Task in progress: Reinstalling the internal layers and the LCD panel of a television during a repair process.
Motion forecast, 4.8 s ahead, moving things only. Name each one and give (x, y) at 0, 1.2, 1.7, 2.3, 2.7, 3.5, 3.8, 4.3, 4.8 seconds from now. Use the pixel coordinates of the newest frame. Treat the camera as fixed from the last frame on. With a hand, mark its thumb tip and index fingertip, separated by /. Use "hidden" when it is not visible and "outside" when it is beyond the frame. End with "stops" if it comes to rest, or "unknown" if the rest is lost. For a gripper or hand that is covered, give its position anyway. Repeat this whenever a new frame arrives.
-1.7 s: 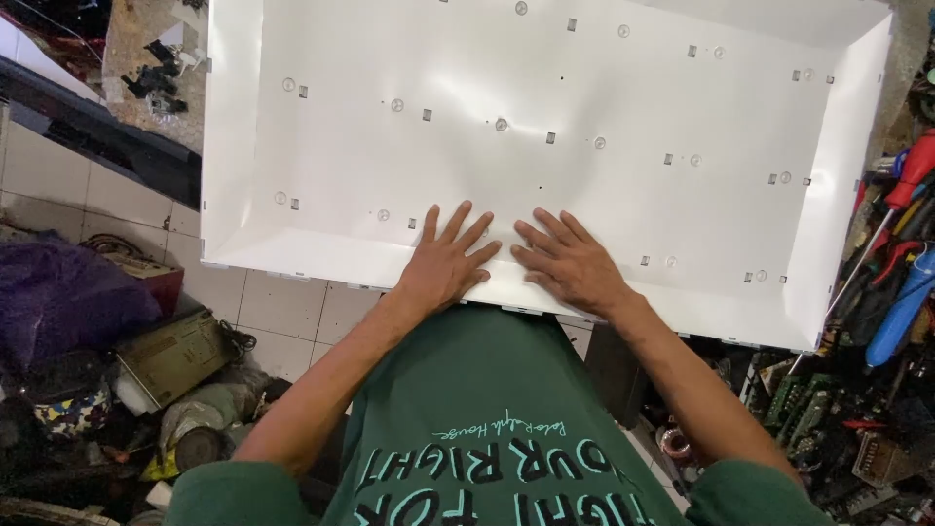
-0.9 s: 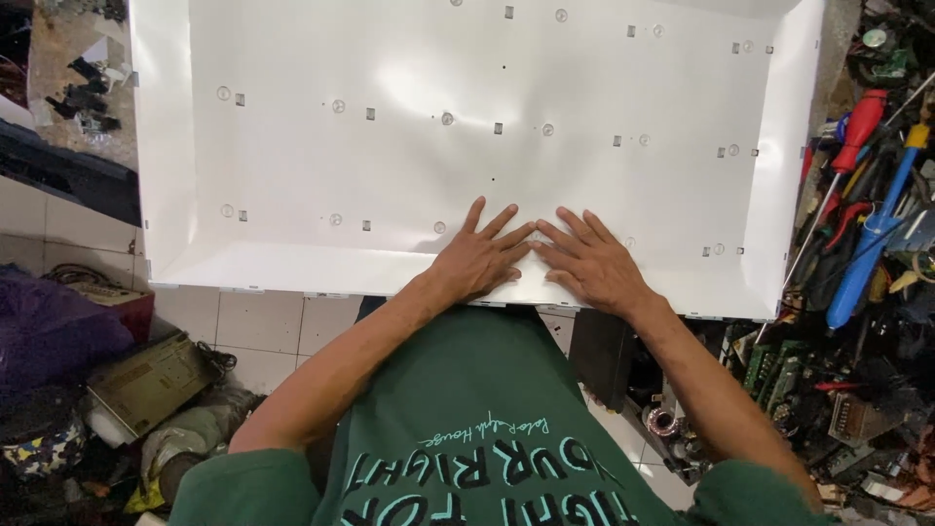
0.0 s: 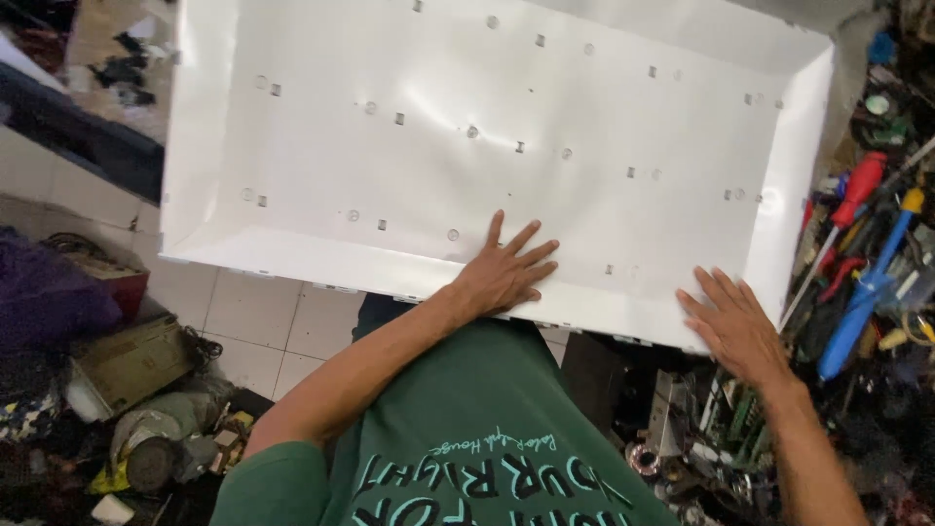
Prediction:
small clear plastic support pin: hidden hidden hidden hidden hidden (486, 186) (503, 192) (654, 170) (598, 165)
left hand: (539, 297)/(559, 263) (380, 151)/(365, 116) (310, 89)/(308, 83) (161, 79)/(160, 51) (155, 63)/(155, 52) (483, 187)/(487, 197) (499, 184)/(507, 199) (450, 205)/(458, 195) (386, 187)/(394, 173)
right hand: (693, 323)/(679, 292) (488, 185)/(495, 145) (481, 147)/(493, 103) (505, 189)/(521, 151) (518, 210)/(537, 177) (481, 200)/(484, 186) (506, 202)/(504, 195) (654, 169)/(652, 172) (600, 165)/(597, 167)

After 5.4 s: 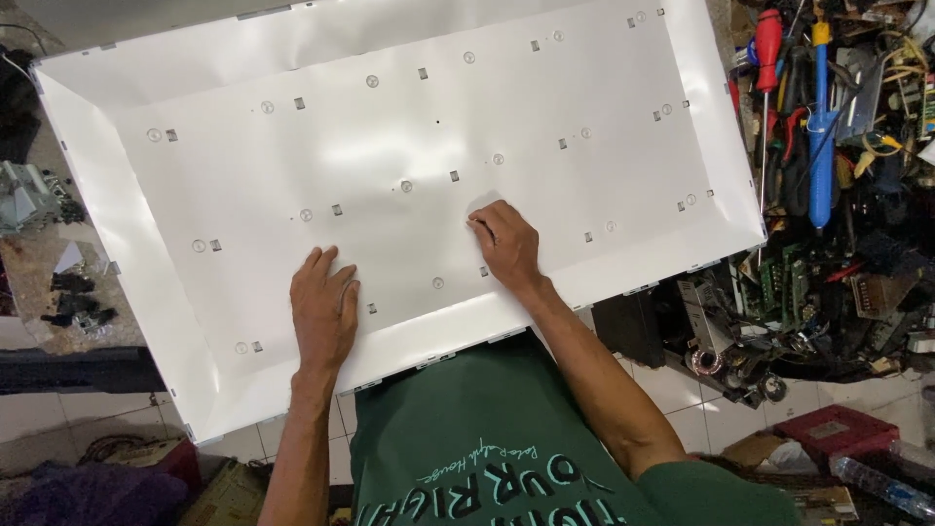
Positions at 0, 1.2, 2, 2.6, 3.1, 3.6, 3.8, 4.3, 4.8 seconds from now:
small clear plastic support pin: hidden hidden hidden (389, 218) (446, 137) (442, 122) stops
left hand: (353, 281)/(354, 268) (97, 293)/(92, 283) (112, 268)/(101, 252) (386, 210)/(392, 221) (425, 173)/(427, 162) (428, 183)/(427, 156) stops
right hand: (472, 217)/(471, 220) (471, 216)/(478, 227) (492, 236)/(499, 228) (413, 234)/(412, 212) (447, 136)/(447, 137) (443, 120)/(443, 122) stops

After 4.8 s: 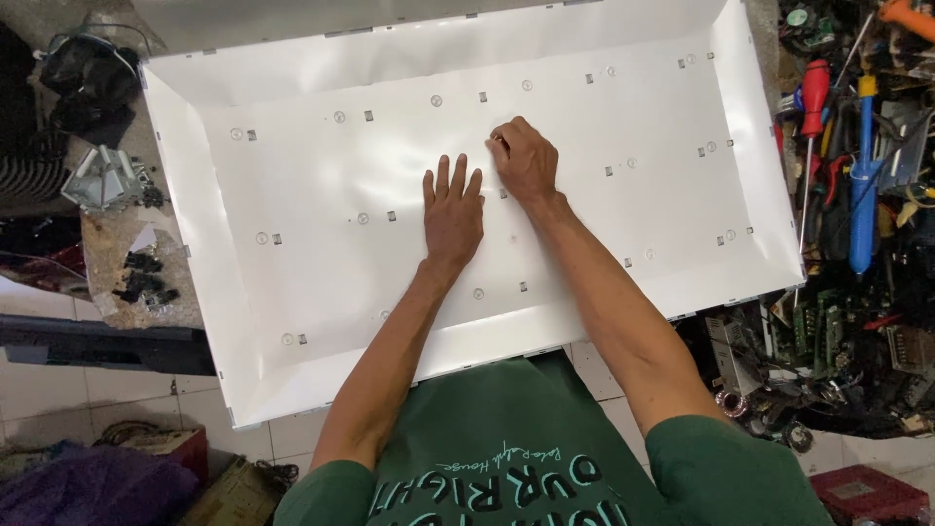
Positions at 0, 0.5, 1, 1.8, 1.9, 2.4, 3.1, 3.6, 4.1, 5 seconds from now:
left hand: (480, 197)/(479, 171) (495, 145)/(491, 142) (491, 138)/(479, 137) (429, 268)/(399, 234) (444, 287)/(413, 253) (553, 330)/(534, 291) (560, 320)/(555, 285) (558, 326)/(551, 292) (558, 326)/(551, 292) (196, 326)/(204, 337)
right hand: (490, 138)/(496, 140) (591, 214)/(595, 209) (624, 233)/(649, 198) (716, 271)/(740, 251) (712, 281)/(740, 261) (571, 318)/(573, 282) (623, 310)/(623, 281) (695, 256)/(710, 237) (682, 218)/(695, 198) (770, 139)/(770, 141)

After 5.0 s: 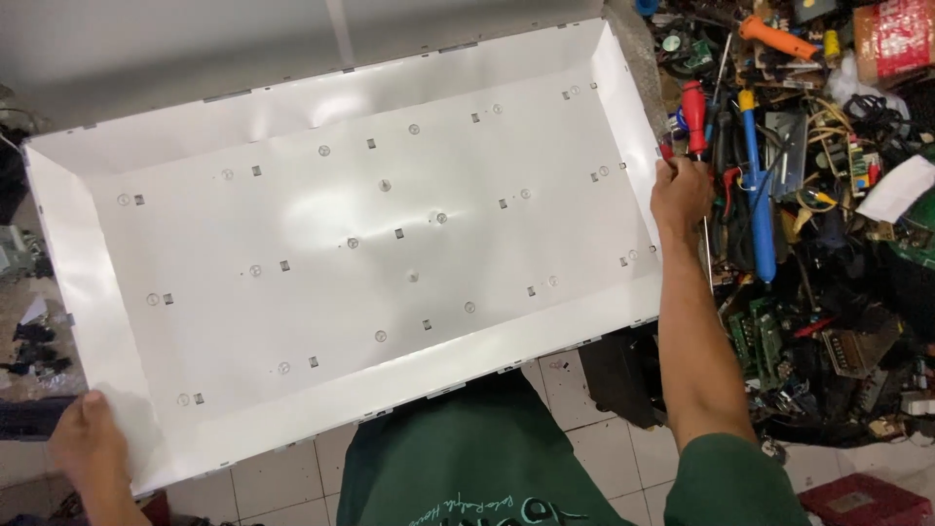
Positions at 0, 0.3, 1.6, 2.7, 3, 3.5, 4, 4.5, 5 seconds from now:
left hand: (89, 397)/(101, 407) (85, 379)/(105, 406) (87, 364)/(95, 370) (278, 322)/(247, 294) (347, 297)/(320, 264) (350, 311)/(332, 277) (377, 289)/(363, 256) (314, 231)/(294, 205) (191, 219)/(158, 199)
right hand: (661, 161)/(664, 163) (657, 158)/(654, 170) (675, 188)/(674, 174) (516, 227)/(536, 189) (481, 249)/(500, 204) (484, 264)/(504, 221) (379, 291)/(382, 251) (455, 328)/(466, 280) (502, 354)/(513, 310)

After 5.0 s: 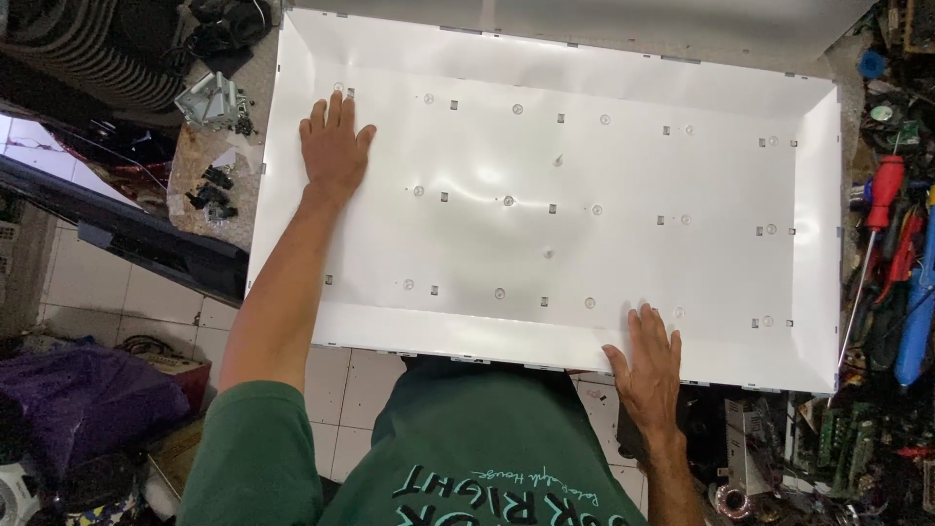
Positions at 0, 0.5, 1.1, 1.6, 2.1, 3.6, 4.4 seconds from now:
left hand: (369, 127)/(349, 100) (336, 87)/(337, 85) (333, 84)/(338, 83) (426, 102)/(433, 102) (445, 95)/(444, 93) (595, 117)/(593, 106) (676, 136)/(680, 125)

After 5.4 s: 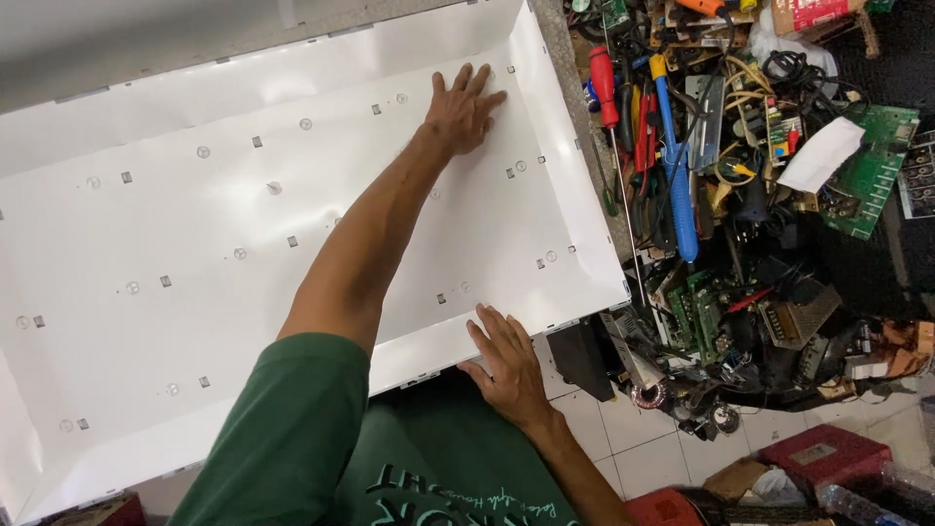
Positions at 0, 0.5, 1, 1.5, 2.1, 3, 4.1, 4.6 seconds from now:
left hand: (489, 121)/(502, 96) (504, 198)/(513, 173) (510, 189)/(508, 164) (511, 211)/(519, 176) (533, 291)/(548, 262) (362, 367)/(358, 335) (296, 381)/(286, 345) (296, 384)/(296, 354)
right hand: (460, 361)/(468, 323) (541, 244)/(546, 222) (531, 159)/(534, 156) (530, 158)/(549, 100) (560, 254)/(590, 194) (546, 254)/(547, 209) (290, 338)/(297, 275) (295, 313)/(308, 259)

